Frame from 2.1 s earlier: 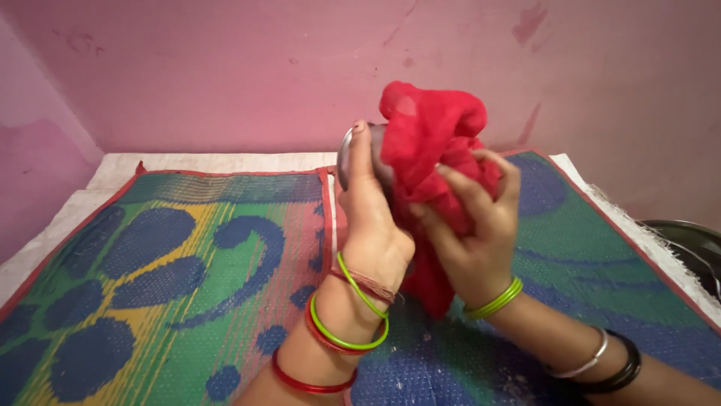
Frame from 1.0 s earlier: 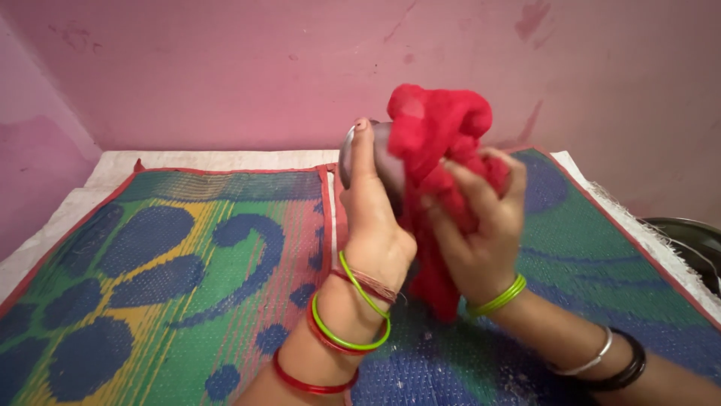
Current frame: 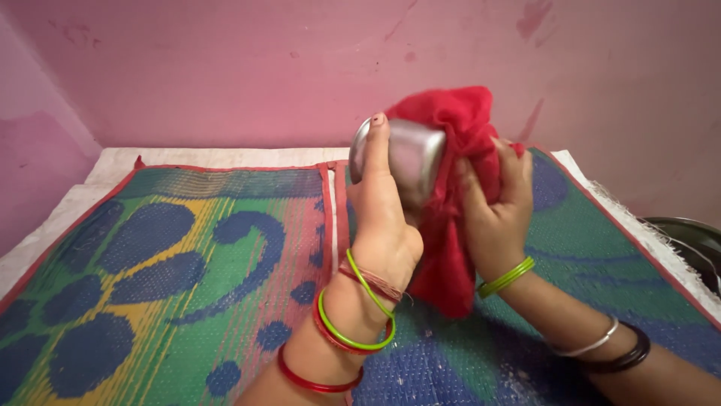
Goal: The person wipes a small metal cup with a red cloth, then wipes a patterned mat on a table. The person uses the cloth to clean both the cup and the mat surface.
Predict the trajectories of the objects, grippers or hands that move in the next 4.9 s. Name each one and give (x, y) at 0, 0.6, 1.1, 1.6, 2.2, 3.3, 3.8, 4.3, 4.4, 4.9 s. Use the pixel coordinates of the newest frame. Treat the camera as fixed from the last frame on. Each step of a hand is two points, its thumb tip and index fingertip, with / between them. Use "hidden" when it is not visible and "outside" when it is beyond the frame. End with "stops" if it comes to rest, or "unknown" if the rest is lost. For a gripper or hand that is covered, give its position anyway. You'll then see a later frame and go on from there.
small steel cup: (400, 157) (405, 155) (394, 155) (416, 184) (426, 183) (443, 159) (443, 170) (388, 168) (378, 171) (300, 184)
red cloth: (458, 183) (462, 184) (448, 167) (458, 150) (466, 172) (487, 166) (482, 173) (436, 242) (436, 242) (293, 206)
left hand: (376, 121)/(382, 129) (381, 120)/(387, 125) (376, 115)/(385, 121) (399, 113)/(395, 134) (405, 121)/(411, 135) (492, 129)/(424, 103) (476, 132)/(412, 108) (374, 122)/(386, 129) (349, 122)/(366, 135) (238, 163)/(293, 183)
right hand: (456, 171)/(476, 145) (458, 168)/(475, 142) (447, 184)/(469, 149) (476, 141)/(490, 111) (482, 150)/(476, 125) (515, 130)/(502, 108) (512, 127)/(485, 113) (431, 189)/(439, 157) (402, 215)/(422, 162) (293, 222)/(295, 136)

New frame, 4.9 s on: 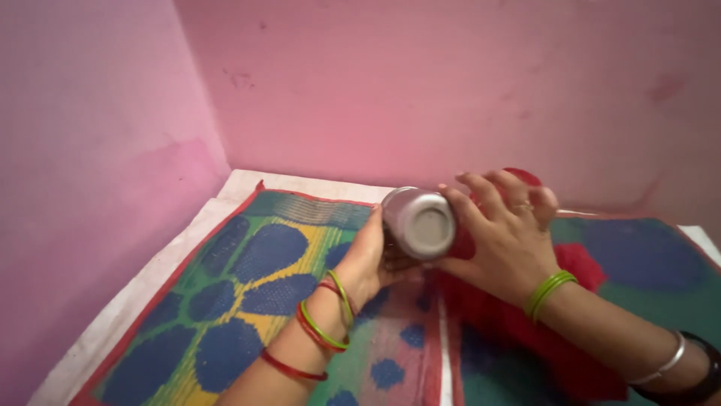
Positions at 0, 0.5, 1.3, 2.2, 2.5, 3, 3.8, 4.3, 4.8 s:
small steel cup: (418, 223) (323, 193) (295, 169) (291, 175) stops
red cloth: (518, 304) (518, 304) (518, 304) (455, 262) (295, 321) (323, 258) (281, 257) (276, 293) (265, 267)
left hand: (375, 201)/(416, 222) (297, 211)/(314, 212) (285, 218)/(275, 198) (274, 277)/(256, 250) (271, 300)/(250, 261) (265, 291)/(244, 267) (214, 265)/(216, 257) (208, 256)/(179, 250) (211, 256)/(178, 255)
right hand: (433, 262)/(449, 188) (308, 220)/(334, 171) (270, 180)/(307, 158) (467, 259)/(452, 224) (309, 331)/(277, 282) (300, 242)/(296, 209) (251, 235)/(250, 215) (232, 276)/(227, 253) (235, 238)/(241, 217)

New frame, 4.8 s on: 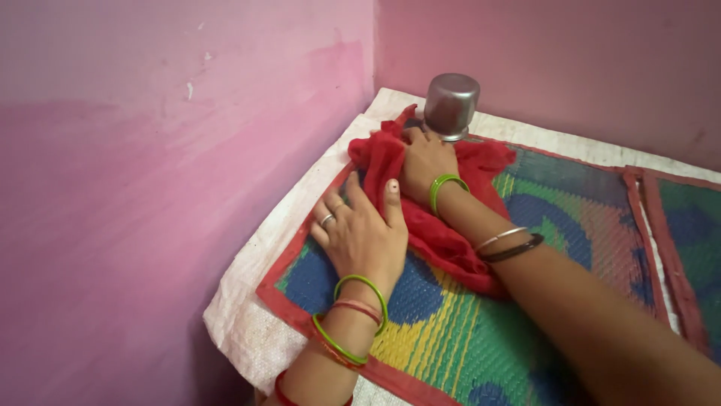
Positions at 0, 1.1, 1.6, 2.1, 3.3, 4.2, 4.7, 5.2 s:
red cloth: (434, 209) (414, 230) (422, 231) (420, 313) (504, 314) (526, 261) (543, 261) (547, 271)
left hand: (392, 184)/(351, 173) (295, 157)/(305, 178) (294, 161)/(307, 178) (309, 174)/(317, 189) (385, 213)/(352, 212) (402, 218)/(363, 215) (417, 217)/(390, 206) (415, 216)/(397, 210)
right hand: (392, 166)/(400, 144) (344, 211)/(349, 178) (364, 209)/(361, 188) (343, 322)/(335, 297) (442, 300)/(423, 277) (487, 233)/(478, 203) (503, 221)/(480, 204) (483, 257)/(482, 220)

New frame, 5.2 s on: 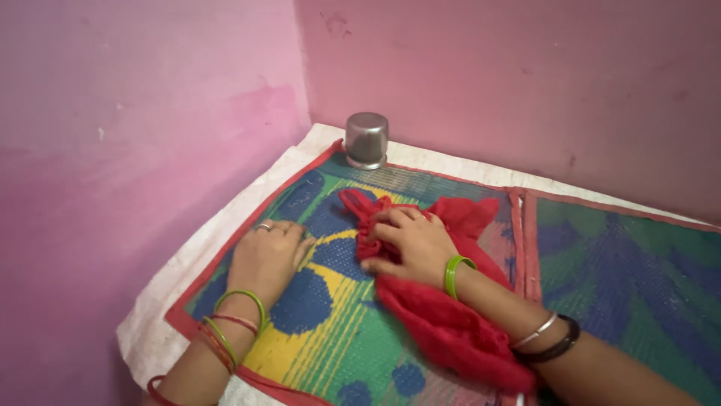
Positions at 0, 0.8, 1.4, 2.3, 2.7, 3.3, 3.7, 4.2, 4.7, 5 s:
red cloth: (434, 282) (430, 264) (431, 222) (430, 216) (433, 256) (430, 219) (433, 264) (440, 226) (449, 249) (450, 252)
left hand: (312, 241)/(297, 236) (370, 249)/(348, 212) (369, 250)/(345, 213) (376, 248)/(350, 210) (372, 255)/(351, 214) (377, 251)/(353, 211) (372, 252)/(351, 213) (377, 249)/(354, 210) stops
right hand: (370, 273)/(371, 240) (380, 232)/(379, 208) (393, 187)/(392, 165) (395, 185)/(395, 162) (371, 226)/(374, 203) (390, 179)/(396, 164) (377, 227)/(381, 207) (398, 190)/(405, 175) (399, 210)/(402, 190) (401, 214)/(404, 194)

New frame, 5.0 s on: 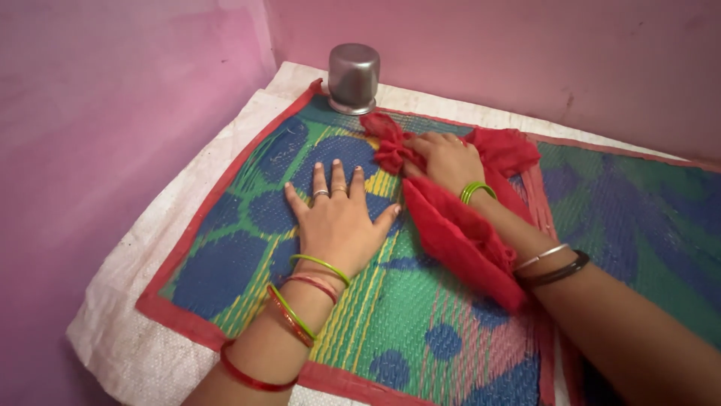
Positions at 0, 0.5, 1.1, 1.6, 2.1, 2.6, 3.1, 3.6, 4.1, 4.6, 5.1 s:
red cloth: (460, 205) (455, 169) (473, 214) (472, 177) (489, 219) (478, 191) (498, 227) (506, 215) (528, 249) (520, 208) (539, 256)
left hand: (393, 209)/(354, 166) (397, 205)/(357, 159) (397, 210)/(365, 163) (399, 204)/(369, 161) (397, 207)/(367, 164) (400, 205)/(369, 162) (419, 227)/(387, 170) stops
right hand: (405, 166)/(407, 143) (413, 128)/(417, 114) (422, 172)/(422, 152) (430, 133)/(433, 118) (433, 176)/(433, 155) (431, 149)/(435, 133) (443, 187)/(439, 163) (452, 175)/(453, 154) (466, 203)/(458, 179) (475, 170)/(478, 149) (480, 210)/(472, 183)

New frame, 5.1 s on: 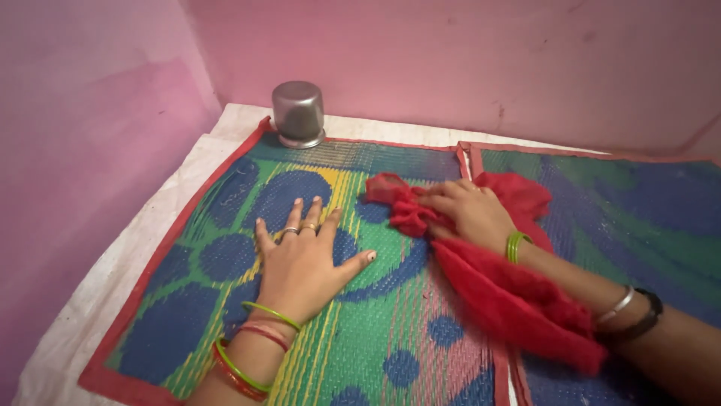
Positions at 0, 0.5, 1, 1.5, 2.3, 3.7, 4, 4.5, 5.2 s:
red cloth: (490, 265) (482, 213) (464, 255) (442, 219) (414, 220) (408, 266) (402, 276) (381, 328) (373, 334)
left hand: (371, 257)/(335, 205) (373, 254)/(337, 203) (371, 256)/(335, 203) (372, 253)/(335, 202) (368, 246)/(328, 197) (289, 221)/(288, 189) (263, 200)/(262, 181) (254, 188)/(270, 184) (265, 184)/(279, 188)
right hand: (430, 227)/(420, 202) (434, 173)/(436, 158) (396, 221)/(389, 197) (385, 185)/(383, 161) (358, 189)/(355, 163) (325, 246)/(320, 216) (313, 255)/(308, 226) (283, 323)/(270, 284) (271, 361)/(264, 317)

